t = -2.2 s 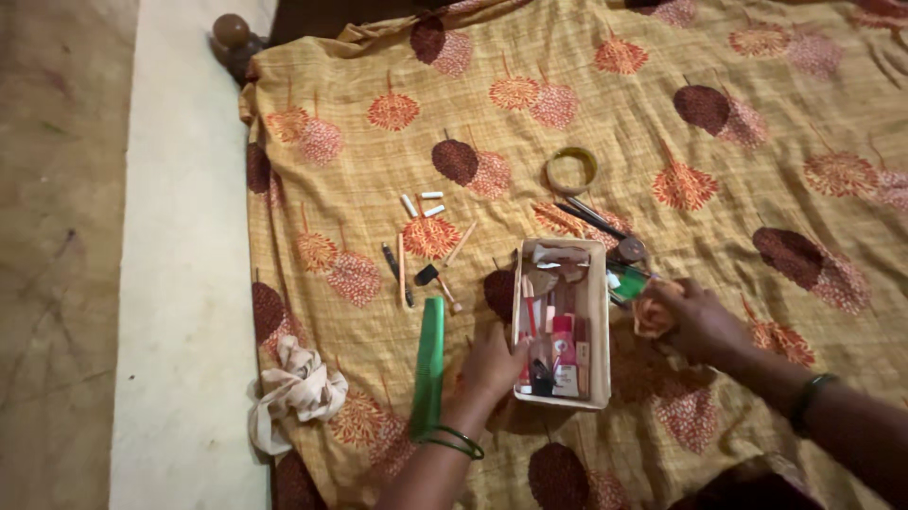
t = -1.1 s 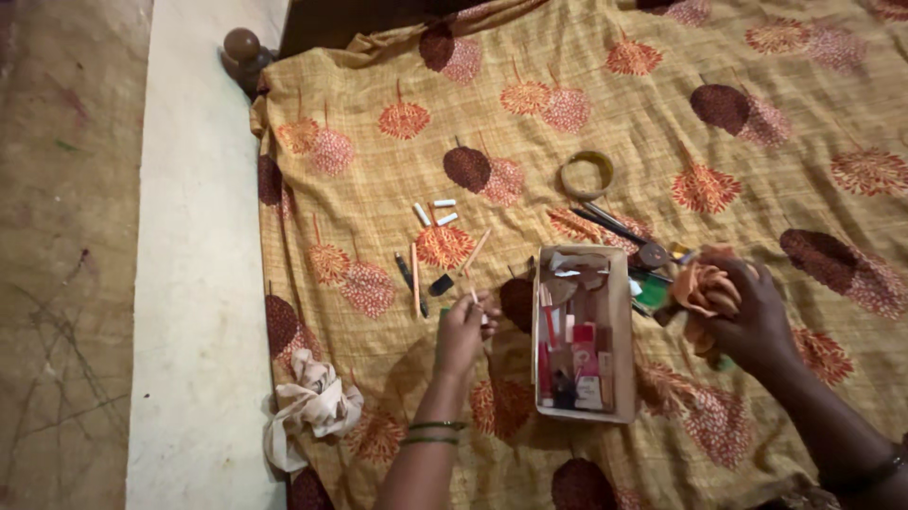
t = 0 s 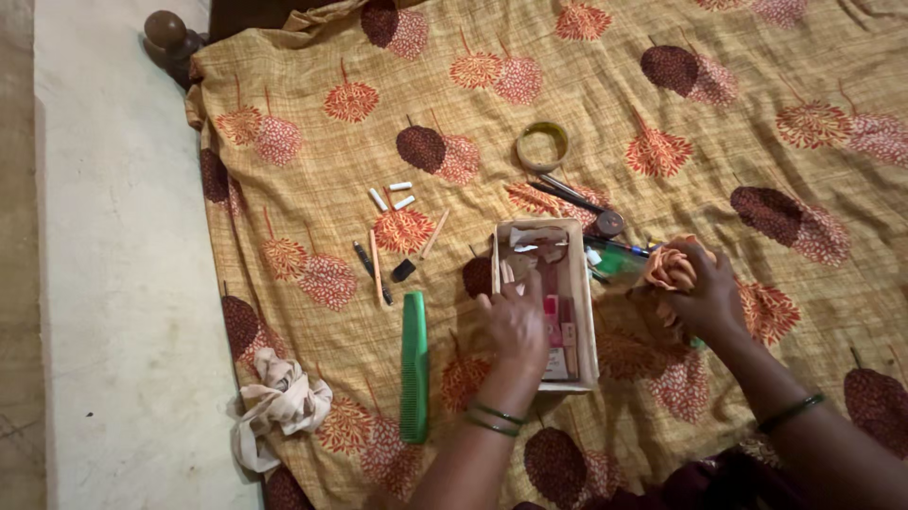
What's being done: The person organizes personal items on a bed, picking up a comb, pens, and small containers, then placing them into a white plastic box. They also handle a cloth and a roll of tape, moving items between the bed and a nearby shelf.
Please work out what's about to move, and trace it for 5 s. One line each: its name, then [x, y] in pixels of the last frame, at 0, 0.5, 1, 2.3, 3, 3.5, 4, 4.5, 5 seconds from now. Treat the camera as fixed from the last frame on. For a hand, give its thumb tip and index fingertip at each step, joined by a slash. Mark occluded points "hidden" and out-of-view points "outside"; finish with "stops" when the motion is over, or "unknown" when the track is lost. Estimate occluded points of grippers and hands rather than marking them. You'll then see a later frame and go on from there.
orange cloth: [671, 275] [646, 277] [625, 273] [625, 274] [621, 274] [649, 274] [666, 257] [666, 261] [679, 235]
white plastic box: [546, 305] [546, 305] [546, 305] [546, 305] [539, 302] [495, 285] stops
lip gloss tube: [506, 275] [498, 269] [476, 273] stops
long wooden pencil: [376, 266] [376, 266] [366, 260] [460, 198] [554, 159] stops
thin black pen: [372, 271] [372, 271] [359, 264] hidden [555, 194] stops
small round red jar with brown lid: [609, 224] [609, 224] [609, 224] [609, 224] [609, 224] [609, 224] [609, 224] [613, 221] [560, 215]
left hand: [527, 330]/[523, 268] [521, 293]/[515, 281] [378, 284]/[366, 288] [452, 227]/[445, 224] [499, 281]/[470, 260] [456, 280]/[447, 287] [543, 236]/[537, 222] [612, 225]/[609, 207] [571, 231]/[556, 200]
right hand: [659, 293]/[672, 246] [641, 296]/[643, 249] [628, 306]/[620, 257] [617, 305]/[619, 257] [617, 303]/[617, 255] [649, 297]/[648, 247] [664, 275]/[665, 233] [655, 291]/[662, 240] [663, 253]/[666, 209]

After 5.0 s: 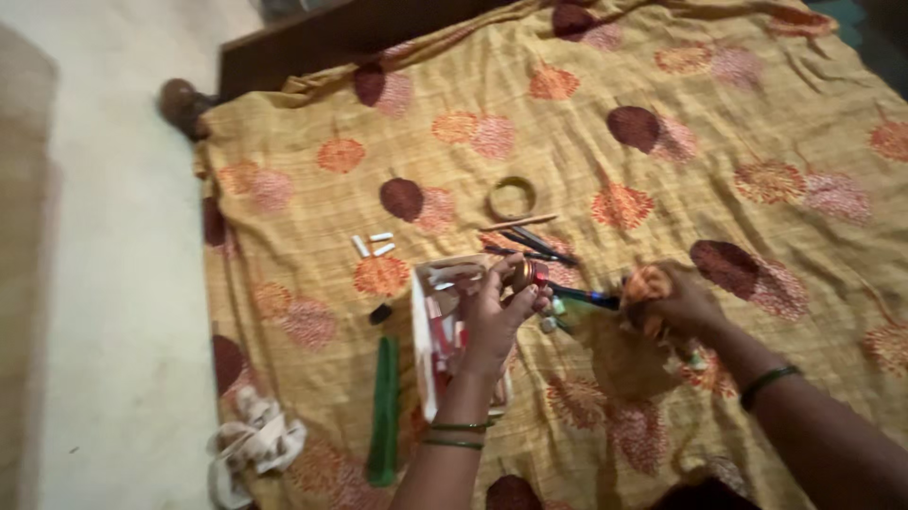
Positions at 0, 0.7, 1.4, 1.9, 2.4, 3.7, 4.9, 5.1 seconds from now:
orange cloth: [645, 295] [510, 314] [480, 289] [486, 284] [522, 272] [657, 324] [664, 328] [668, 305]
small round red jar with brown lid: [524, 275] [378, 336] outside outside outside hidden hidden hidden
green and white packet: [562, 310] [562, 310] [562, 310] [562, 310] [562, 310] [562, 310] [595, 310] [572, 323]
left hand: [533, 292]/[523, 260] [408, 335]/[358, 293] outside outside outside [395, 329]/[389, 318] [590, 304]/[583, 313] [563, 314]/[559, 323]
right hand: [629, 312]/[634, 269] [504, 304]/[487, 290] [476, 296]/[464, 260] [486, 289]/[477, 257] [516, 288]/[516, 244] [655, 354]/[649, 296] [665, 362]/[652, 309] [662, 339]/[653, 276]

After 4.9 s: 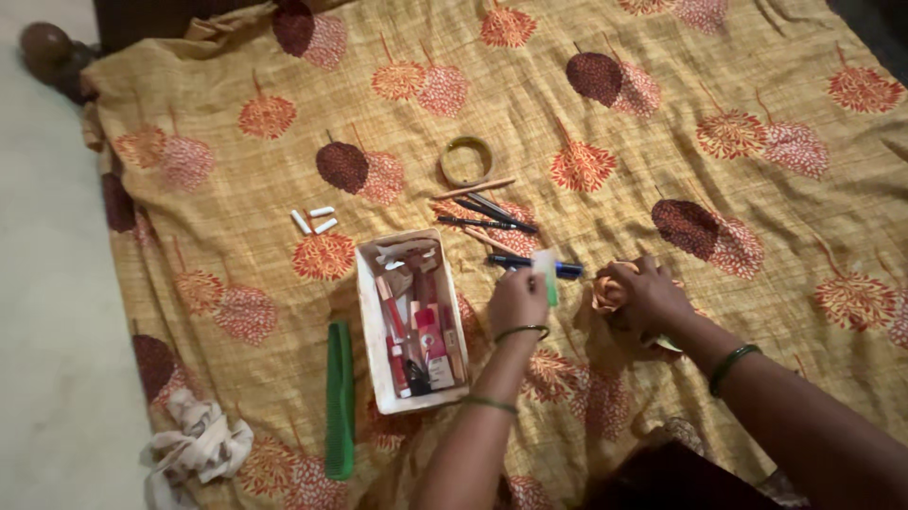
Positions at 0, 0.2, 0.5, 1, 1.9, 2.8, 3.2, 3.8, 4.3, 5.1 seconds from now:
orange cloth: [614, 290] [616, 269] [481, 301] [478, 307] [559, 262] [400, 342] [446, 329] [519, 266] [549, 266] [556, 272]
white plastic box: [413, 320] [413, 320] [413, 320] [413, 320] [413, 320] [413, 320] [413, 320] [413, 320] [418, 320] [315, 330]
green comb: [339, 399] [339, 399] [339, 399] [339, 399] [342, 398] [406, 338] [341, 340] [377, 366] [382, 362] [249, 385]
green and white packet: [545, 278] [521, 296] [488, 308] [423, 333] [312, 391] stops
left hand: [539, 272]/[533, 281] [511, 286]/[508, 295] [468, 293]/[467, 288] [415, 309]/[422, 301] [335, 361]/[324, 374] [410, 328]/[407, 312] [344, 337]/[356, 329] [382, 348]/[374, 359] [384, 338]/[356, 342] [282, 362]/[281, 377]
right hand: [616, 325]/[602, 272] [611, 304]/[601, 239] [477, 332]/[452, 296] [467, 330]/[452, 262] [546, 278]/[546, 237] [400, 379]/[369, 347] [452, 360]/[443, 290] [517, 279]/[511, 222] [543, 274]/[538, 229] [547, 314]/[540, 247]

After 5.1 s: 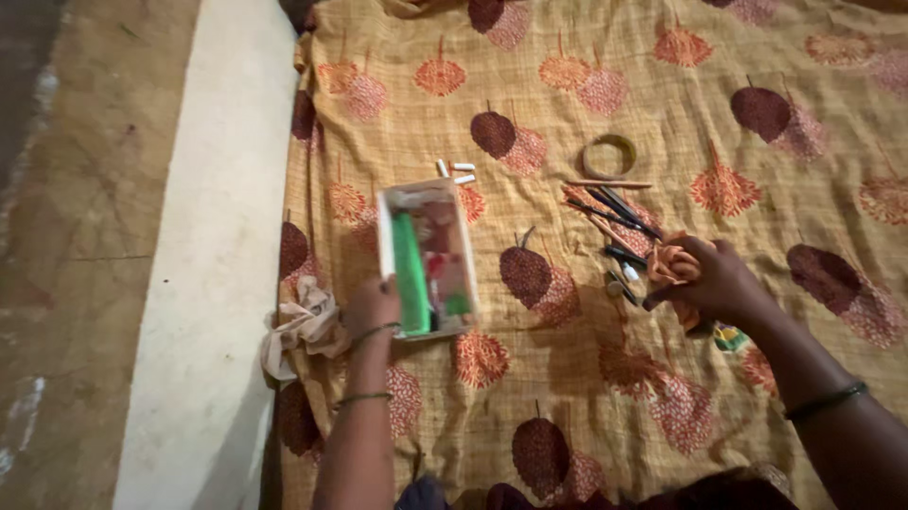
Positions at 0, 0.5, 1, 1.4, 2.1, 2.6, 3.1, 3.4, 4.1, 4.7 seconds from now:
orange cloth: [675, 272] [676, 266] [659, 271] [656, 279] [657, 272] [696, 291] [678, 307] [675, 285] [655, 280] [690, 296]
white plastic box: [428, 261] [402, 260] stops
left hand: [395, 276]/[387, 290] [410, 254]/[408, 253] [500, 312]/[497, 312] [499, 314]/[496, 316] [478, 283]/[470, 282] [557, 311]/[549, 311] [565, 313]/[559, 308] [472, 272]/[464, 271] [462, 270]/[458, 268] [590, 301]/[583, 299]
right hand: [655, 307]/[665, 247] [657, 295]/[666, 242] [641, 298]/[649, 250] [641, 303]/[646, 253] [640, 301]/[645, 250] [685, 318]/[693, 266] [672, 334]/[677, 286] [655, 317]/[663, 266] [654, 309]/[639, 265] [682, 318]/[689, 281]

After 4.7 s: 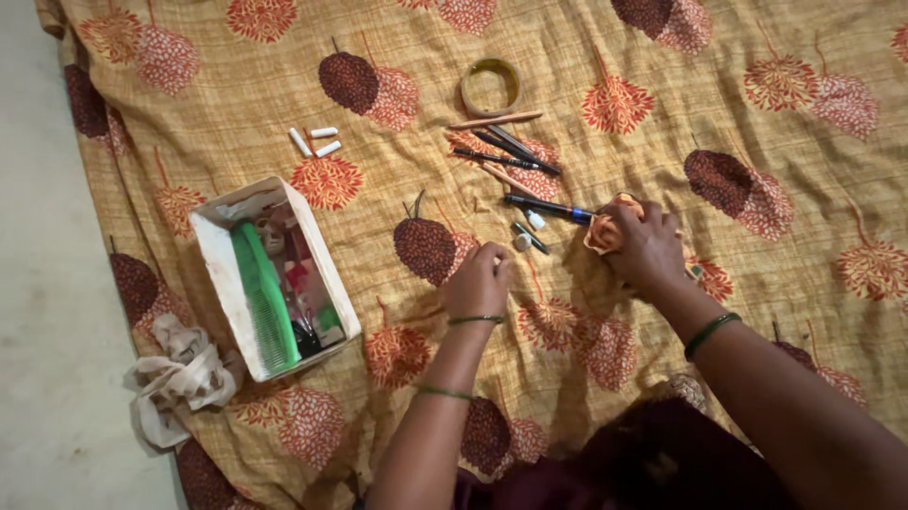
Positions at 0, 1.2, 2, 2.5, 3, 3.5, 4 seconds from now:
orange cloth: [610, 229] [626, 190] [612, 207] [448, 225] [353, 151] [328, 231] [281, 314]
black and blue marker: [549, 208] [549, 208] [558, 214] [362, 200] [158, 276] hidden hidden
left hand: [508, 263]/[501, 261] [453, 272]/[449, 277] [546, 218]/[545, 205] [424, 197]/[454, 180] [282, 188]/[300, 147] [117, 118]/[141, 37] unknown
right hand: [605, 254]/[607, 213] [618, 218]/[617, 166] [600, 228]/[610, 173] [466, 277]/[424, 213] [386, 206]/[310, 80] [359, 304]/[168, 139] [342, 348]/[188, 288]

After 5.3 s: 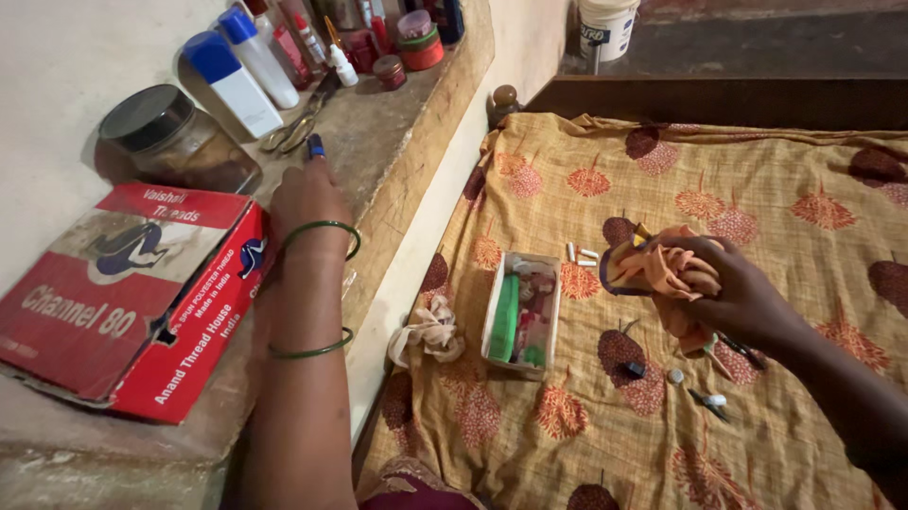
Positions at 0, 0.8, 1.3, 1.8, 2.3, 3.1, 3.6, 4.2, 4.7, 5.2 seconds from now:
orange cloth: [661, 276] [666, 288] [665, 292] [670, 296] [673, 299] [699, 309] [795, 354] [843, 399] [746, 313] [698, 291]
thin black pen: [704, 341] [704, 341] [704, 341] [704, 341] [704, 341] [704, 341] [704, 341] [709, 353] [703, 240] [371, 137]
black and blue marker: [316, 152] [342, 130] [339, 121] [347, 121] [376, 108] [369, 112] stops
left hand: [328, 180]/[331, 181] [338, 172]/[339, 167] [327, 159]/[332, 150] [363, 155]/[359, 131] [377, 121]/[379, 95] [443, 104]/[447, 87] [671, 351]/[670, 357] [690, 358]/[688, 355] [713, 260]/[710, 257] [370, 119]/[334, 112]
right hand: [680, 302]/[673, 243] [670, 310]/[664, 257] [677, 316]/[673, 263] [679, 318]/[675, 262] [677, 321]/[674, 271] [712, 336]/[697, 280] [798, 380]/[799, 324] [851, 425]/[849, 370] [737, 339]/[745, 284] [701, 316]/[706, 259]

